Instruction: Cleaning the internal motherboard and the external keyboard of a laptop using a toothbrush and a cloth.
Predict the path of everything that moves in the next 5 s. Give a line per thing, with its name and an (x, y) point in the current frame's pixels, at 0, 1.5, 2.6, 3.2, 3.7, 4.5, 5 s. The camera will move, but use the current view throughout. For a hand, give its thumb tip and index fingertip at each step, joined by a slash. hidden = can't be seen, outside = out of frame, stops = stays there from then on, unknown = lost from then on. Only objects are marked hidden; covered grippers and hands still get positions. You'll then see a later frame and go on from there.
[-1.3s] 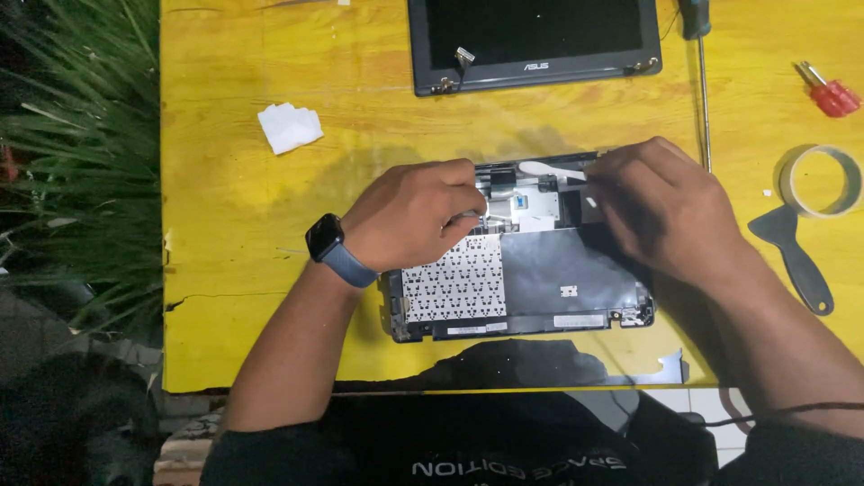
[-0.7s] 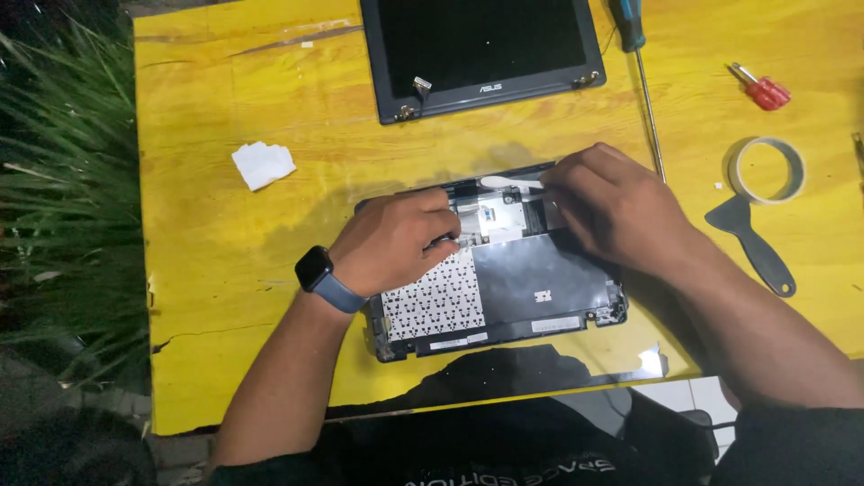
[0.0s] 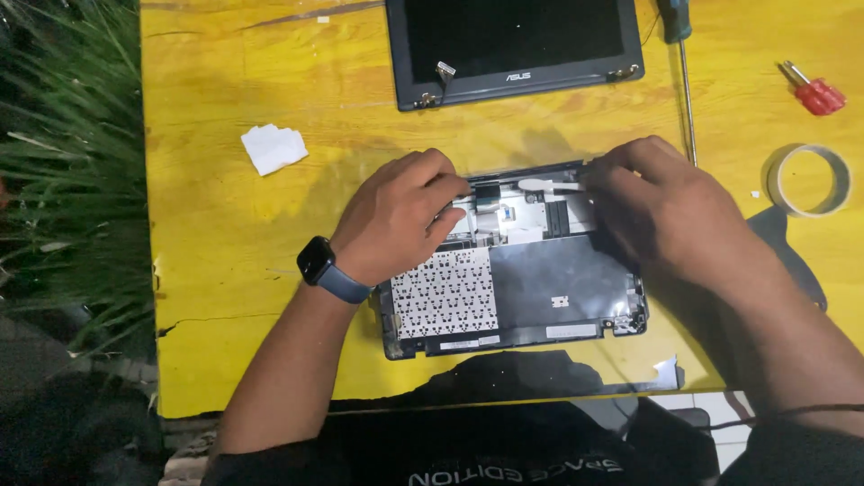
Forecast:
white and purple toothbrush: (581, 186) hidden (623, 186) (675, 176) (714, 190) (688, 229) (701, 285)
left hand: (463, 214)/(464, 193) (460, 205)/(456, 180) (459, 203)/(455, 177) (460, 202)/(462, 177) (458, 199)/(469, 179) stops
right hand: (596, 207)/(589, 181) (577, 242)/(561, 221) (654, 195)/(634, 183) (699, 177)/(692, 177) (741, 186)/(725, 190) (729, 244)/(698, 228) (722, 301)/(710, 285)

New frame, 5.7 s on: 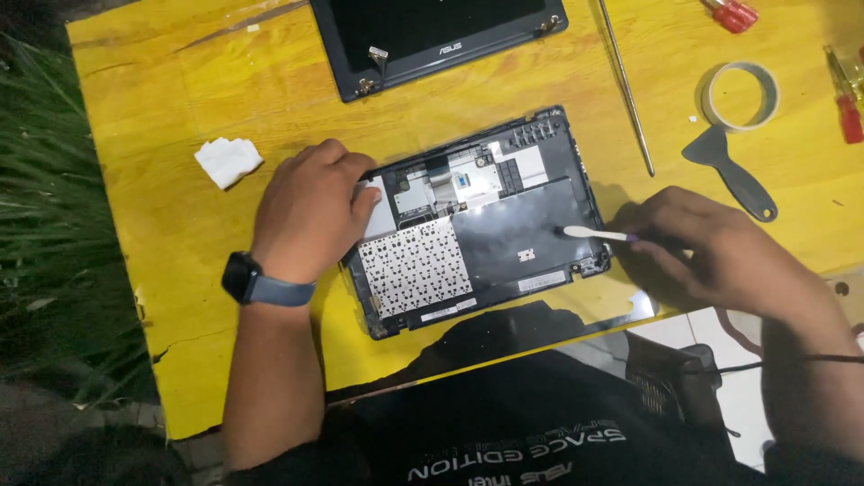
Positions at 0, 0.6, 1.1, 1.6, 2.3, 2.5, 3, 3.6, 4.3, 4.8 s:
white and purple toothbrush: (629, 238) (424, 277) (395, 293) (405, 295) (420, 302) (419, 302) (425, 297) (469, 258) (601, 27) outside
laptop keyboard top case: (467, 221) (467, 221) (467, 221) (467, 221) (473, 231) (475, 226) (457, 249) (444, 208) (400, 111) (465, 93)
left hand: (372, 189)/(372, 167) (328, 196)/(329, 195) (325, 196)/(322, 203) (321, 200)/(327, 192) (320, 195)/(331, 189) (339, 199)/(339, 184) (317, 172)/(333, 166) (280, 165)/(301, 146) (225, 176)/(237, 152) (363, 223)/(362, 222)
right hand: (639, 257)/(632, 244) (426, 276)/(447, 269) (432, 328)/(392, 301) (430, 320)/(412, 297) (449, 308)/(420, 301) (444, 309)/(412, 298) (451, 300)/(415, 295) (475, 274)/(454, 255) (572, 65)/(578, 29) (646, 15)/outside

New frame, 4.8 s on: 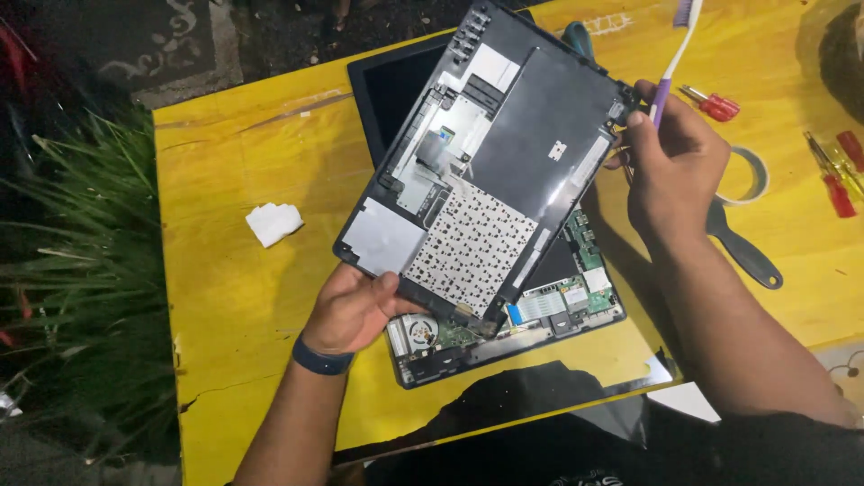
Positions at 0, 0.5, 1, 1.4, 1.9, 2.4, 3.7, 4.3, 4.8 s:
white and purple toothbrush: (663, 88) (562, 154) (496, 230) (489, 243) (482, 245) (485, 245) (536, 233) (582, 180) (593, 175)
laptop keyboard top case: (483, 169) (346, 93) (311, 101) (315, 106) (324, 106) (317, 103) (428, 131) (415, 159) (384, 169)
left hand: (392, 278)/(392, 277) (341, 261)/(331, 290) (337, 256)/(324, 292) (341, 262)/(326, 292) (348, 264)/(334, 264) (341, 262)/(327, 275) (393, 284)/(381, 284) (402, 293)/(409, 269) (412, 292)/(417, 271)
right hand: (634, 112)/(637, 87) (545, 173)/(549, 149) (503, 231)/(488, 217) (498, 248)/(481, 228) (499, 249)/(479, 231) (499, 249)/(478, 233) (511, 238)/(509, 226) (545, 197)/(533, 194) (553, 188)/(537, 166)

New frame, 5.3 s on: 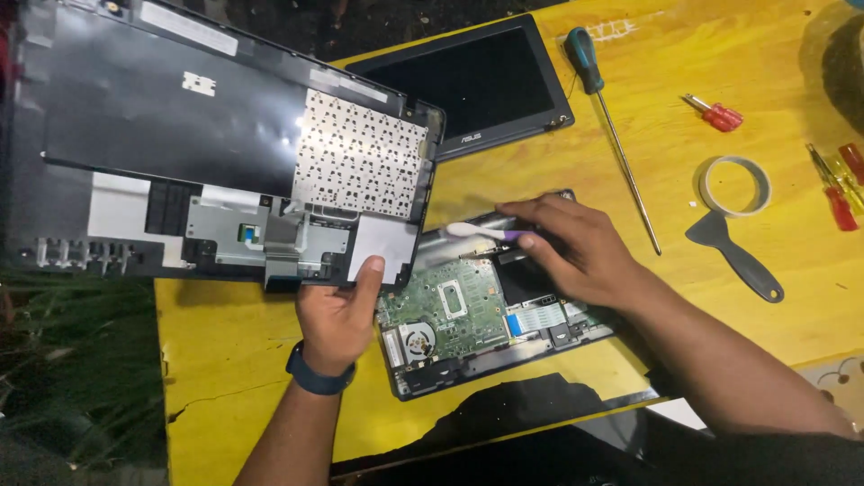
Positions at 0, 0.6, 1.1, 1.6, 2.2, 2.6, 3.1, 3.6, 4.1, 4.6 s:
white and purple toothbrush: (509, 235) (489, 240) (487, 251) (487, 251) (488, 250) (495, 242) (483, 256) (515, 213) (536, 185) (545, 175)
laptop keyboard top case: (250, 159) (237, 169) (242, 171) (248, 170) (250, 167) (257, 170) (270, 176) (289, 173) stops
left hand: (386, 271)/(374, 244) (379, 265)/(365, 240) (380, 266)/(367, 243) (384, 270)/(369, 249) (384, 273)/(371, 257) (387, 270)/(368, 248) (402, 258)/(374, 242) (400, 278)/(398, 275) (398, 276)/(383, 250) (394, 277)/(383, 251)
right hand: (521, 234)/(499, 208) (503, 244)/(486, 231) (501, 256)/(478, 241) (503, 255)/(479, 242) (503, 254)/(478, 237) (509, 246)/(486, 227) (501, 262)/(477, 246) (530, 226)/(514, 202) (543, 200)/(529, 179) (550, 190)/(539, 168)

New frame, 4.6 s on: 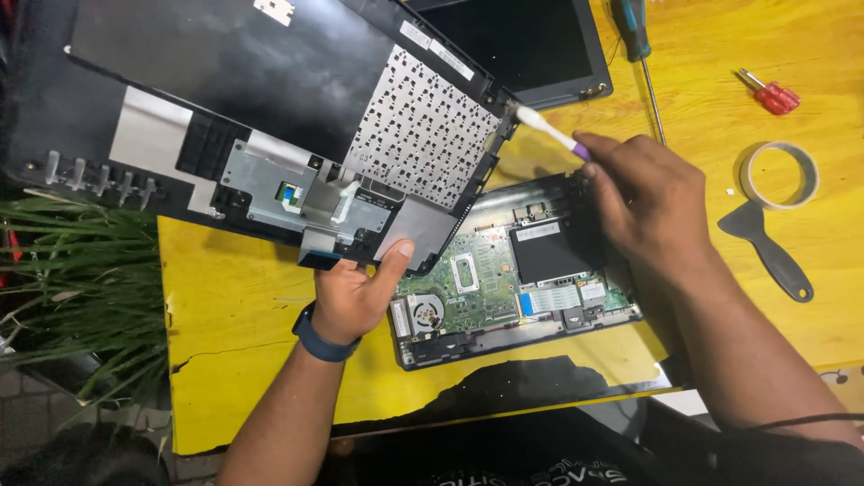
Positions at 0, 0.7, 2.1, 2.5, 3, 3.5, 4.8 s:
white and purple toothbrush: (579, 149) (560, 175) (518, 210) (539, 185) (558, 162) (544, 177) (532, 195)
laptop keyboard top case: (300, 121) (304, 127) (366, 144) (384, 144) (388, 140) (379, 134) (347, 118)
left hand: (407, 247)/(398, 220) (406, 250)/(380, 291) (430, 280)/(422, 250) (459, 268)/(447, 244) (443, 275)/(435, 278) (444, 272)/(446, 251) (420, 273)/(427, 256)
right hand: (584, 166)/(574, 141) (572, 192)/(560, 162) (533, 229)/(535, 221) (560, 200)/(554, 188) (574, 180)/(575, 171) (561, 194)/(558, 185) (550, 210)/(552, 204)

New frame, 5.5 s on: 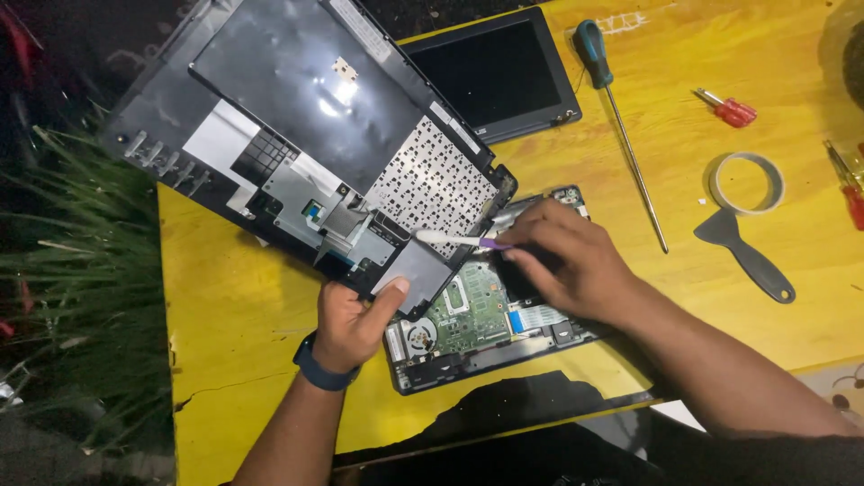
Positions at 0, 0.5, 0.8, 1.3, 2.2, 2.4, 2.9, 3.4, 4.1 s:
white and purple toothbrush: (486, 243) (489, 239) (494, 246) (508, 237) (515, 233) (512, 266) (514, 277) (524, 249) (536, 251)
laptop keyboard top case: (331, 162) (334, 163) (346, 166) (382, 180) (440, 187) (441, 191) (450, 198) (450, 201) (434, 190)
left hand: (399, 291)/(406, 275) (394, 287)/(401, 265) (392, 286)/(403, 277) (399, 289)/(407, 267) (403, 300)/(411, 291) (400, 301)/(409, 290) (402, 305)/(412, 292) (400, 309)/(409, 300) (390, 304)/(392, 298)
right hand: (504, 251)/(502, 246) (508, 246)/(505, 239) (515, 253)/(509, 246) (533, 244)/(529, 234) (539, 240)/(537, 231) (541, 276)/(533, 268) (543, 287)/(531, 275) (549, 264)/(543, 252) (559, 262)/(553, 255)

